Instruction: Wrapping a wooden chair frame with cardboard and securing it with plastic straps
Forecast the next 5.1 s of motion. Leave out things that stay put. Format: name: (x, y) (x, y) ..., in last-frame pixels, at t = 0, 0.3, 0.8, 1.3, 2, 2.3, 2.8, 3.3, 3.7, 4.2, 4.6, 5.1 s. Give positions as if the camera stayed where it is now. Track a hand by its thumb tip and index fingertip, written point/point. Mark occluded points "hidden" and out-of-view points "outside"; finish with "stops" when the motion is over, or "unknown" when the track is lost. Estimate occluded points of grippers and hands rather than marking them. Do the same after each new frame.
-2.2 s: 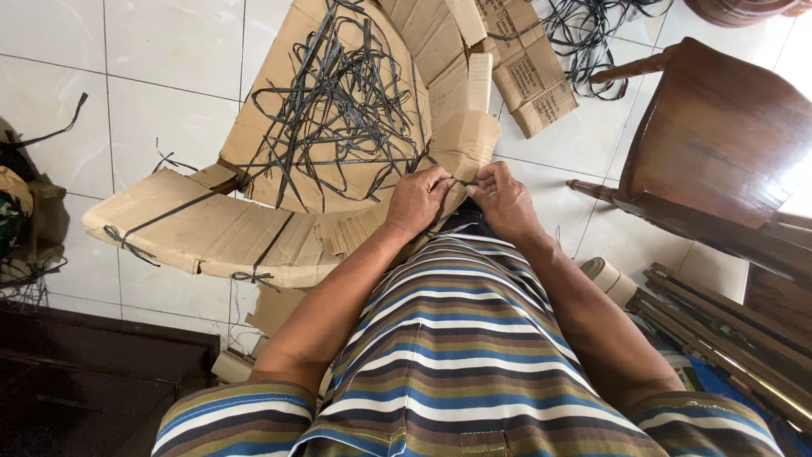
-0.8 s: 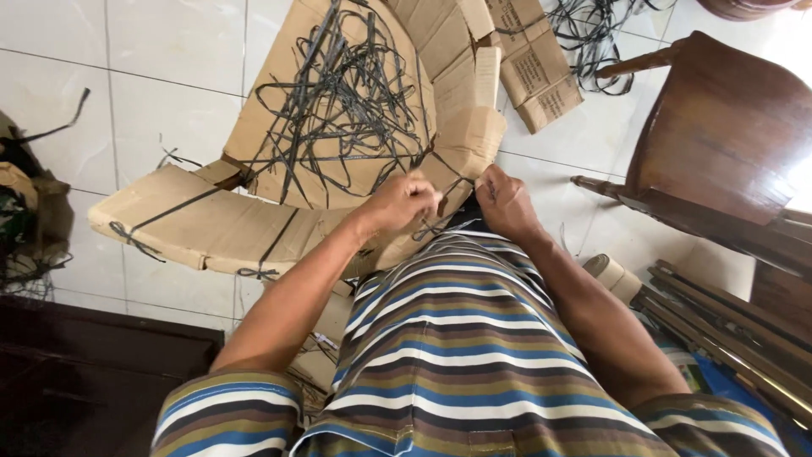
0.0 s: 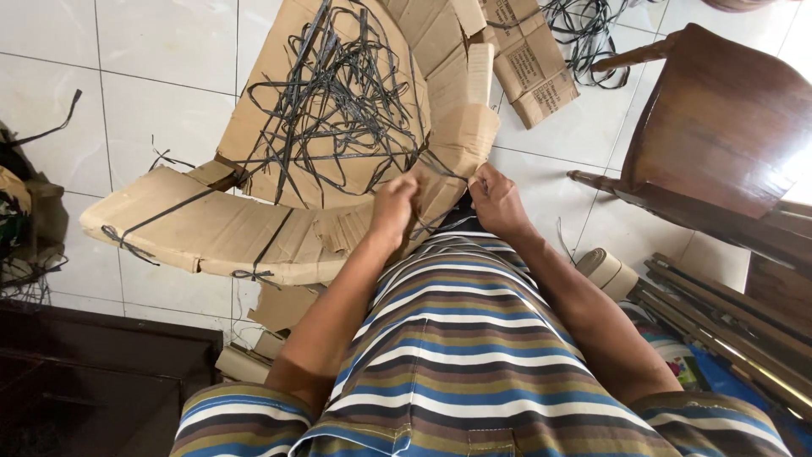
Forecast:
black plastic strap: (444, 170) (454, 174) (465, 167) (465, 176) (468, 173) (465, 172) (461, 177) (462, 177) (462, 179) (469, 185) (460, 178) (459, 173)
left hand: (420, 181)/(422, 172) (451, 165)/(451, 168) (464, 172)/(461, 169) (466, 180)/(466, 182) (462, 167)/(461, 179) (462, 168)/(462, 181) (459, 165)/(456, 167) (458, 176)/(460, 168) (453, 172)/(458, 167) (467, 172)/(469, 163) (459, 173)/(462, 166) (458, 170)/(459, 160)
right hand: (473, 183)/(472, 191) (471, 185)/(469, 192) (474, 186)/(479, 190) (473, 179)/(477, 180) (483, 173)/(481, 187) (474, 173)/(470, 182) (474, 187)/(472, 194) (474, 189)/(473, 193) (474, 186)/(472, 189) (470, 191)/(468, 194) (474, 170)/(456, 156) (468, 174)/(467, 170)

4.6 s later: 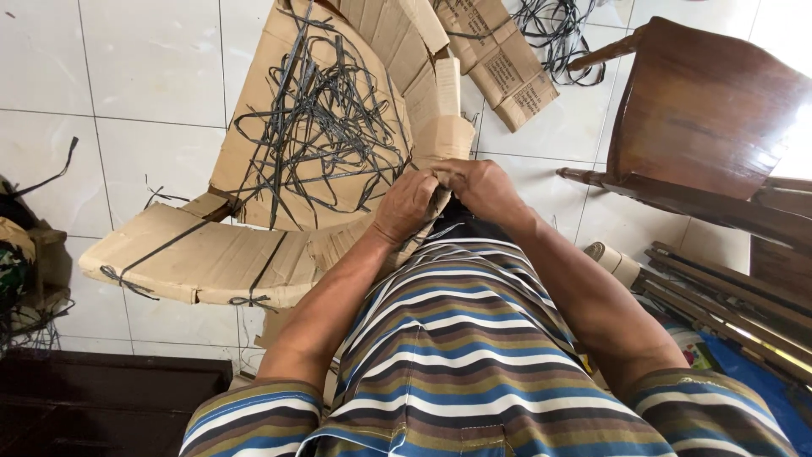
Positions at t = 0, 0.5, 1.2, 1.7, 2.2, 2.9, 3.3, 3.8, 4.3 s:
black plastic strap: (443, 185) (440, 180) (440, 180) (318, 205) stops
black plastic strap: hidden hidden hidden hidden hidden (377, 184) (349, 185) (165, 140) (230, 211)
left hand: (436, 185)/(438, 178) (435, 182)/(435, 172) (423, 186)/(420, 169) (403, 254)/(390, 232) (292, 274)/(241, 288) (260, 301)/(209, 317) (249, 290)/(201, 306) (225, 291)/(186, 316) (138, 214)/(206, 177)
right hand: (451, 180)/(432, 168) (447, 184)/(445, 180) (461, 185)/(466, 185) (442, 191)/(450, 148) (448, 170)/(431, 145) (385, 186)/(385, 190) (355, 182)/(351, 188) (166, 98)/(163, 114) (235, 177)/(252, 200)

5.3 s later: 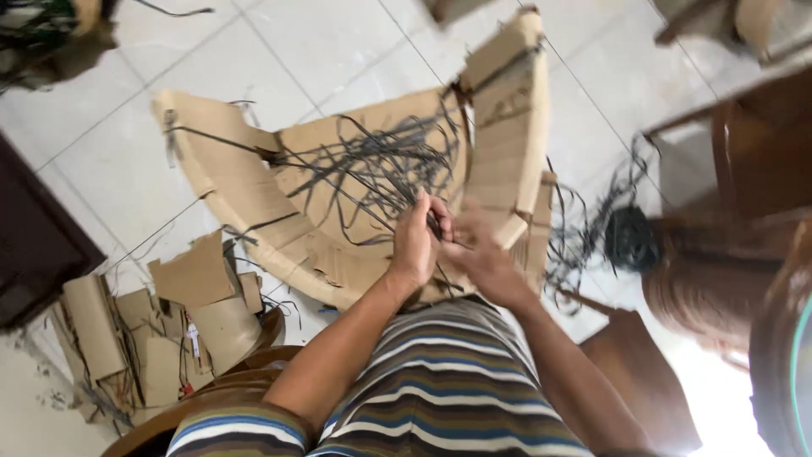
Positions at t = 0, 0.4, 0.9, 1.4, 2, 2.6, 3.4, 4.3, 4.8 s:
black plastic strap: (435, 228) (451, 274) (493, 264) (467, 262) (484, 255) (460, 289) (466, 291) (490, 256) (489, 225)
left hand: (418, 189)/(445, 215) (411, 245)/(406, 275) (369, 189)/(377, 190) (475, 272)/(454, 246) (477, 236)/(455, 226) (465, 229)/(450, 245) (472, 225)/(460, 230) (476, 244)/(486, 218) (464, 215)/(464, 218)
right hand: (438, 244)/(447, 221) (489, 292)/(480, 293) (521, 289)/(514, 297) (498, 276)/(499, 292) (496, 265)/(490, 272) (512, 281)/(502, 289) (483, 276)/(477, 293) (508, 263)/(499, 278) (515, 276)/(509, 290)

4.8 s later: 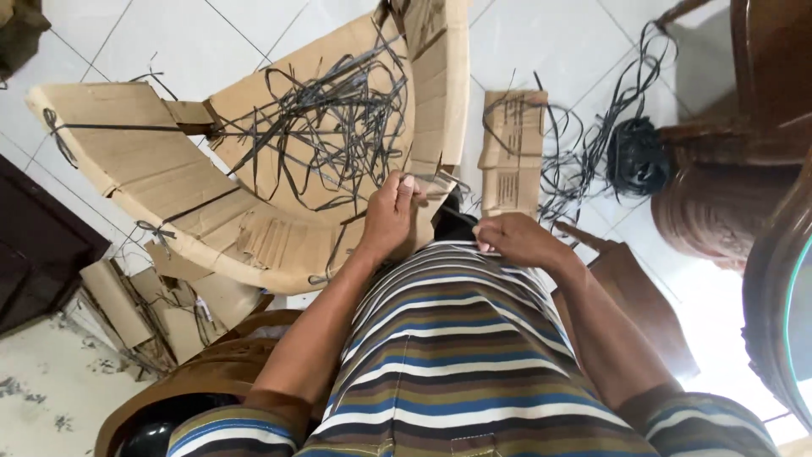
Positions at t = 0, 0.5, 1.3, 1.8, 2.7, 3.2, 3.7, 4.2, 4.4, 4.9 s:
black plastic strap: (444, 185) (461, 200) (441, 201) (379, 192) (365, 191) (365, 191) (400, 179) (405, 202) (408, 204) (422, 211)
left hand: (412, 182)/(416, 184) (438, 208)/(444, 200) (421, 196)/(423, 197) (346, 165)/(362, 182) (317, 177)/(330, 185) (313, 165)/(329, 179) (405, 189)/(405, 218) (479, 212)/(469, 215) (485, 212)/(477, 219) (435, 235)/(417, 201)
right hand: (483, 236)/(482, 252) (483, 214)/(486, 231) (495, 196)/(481, 215) (497, 224)/(493, 243) (463, 248)/(460, 259) (464, 251)/(456, 260) (436, 254)/(440, 267) (428, 232)/(433, 250) (431, 224)/(434, 243) (440, 202)/(443, 226)

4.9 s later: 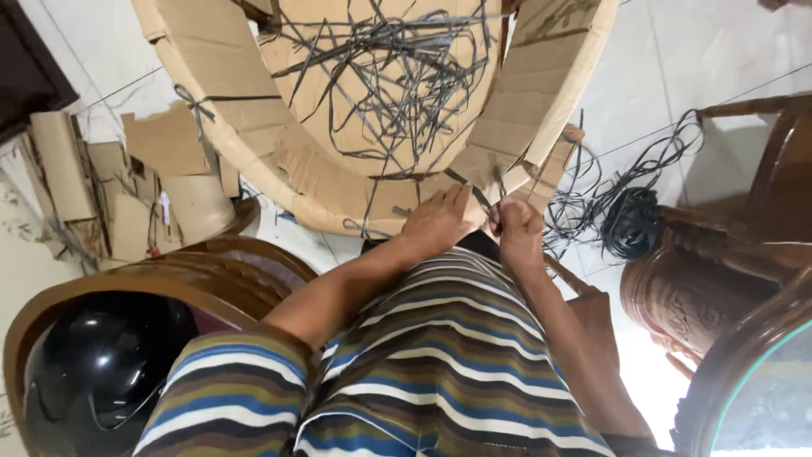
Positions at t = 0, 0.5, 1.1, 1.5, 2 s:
black plastic strap: (476, 193) (484, 196) (488, 204) (491, 186) (480, 195)
left hand: (469, 219)/(468, 179) (473, 203)/(475, 173) (477, 207)/(474, 208) (484, 197)/(476, 202) (476, 210)/(470, 214)
right hand: (508, 194)/(499, 217) (495, 218)/(488, 238) (492, 213)/(487, 236) (498, 223)/(500, 238) (484, 201)/(482, 210)

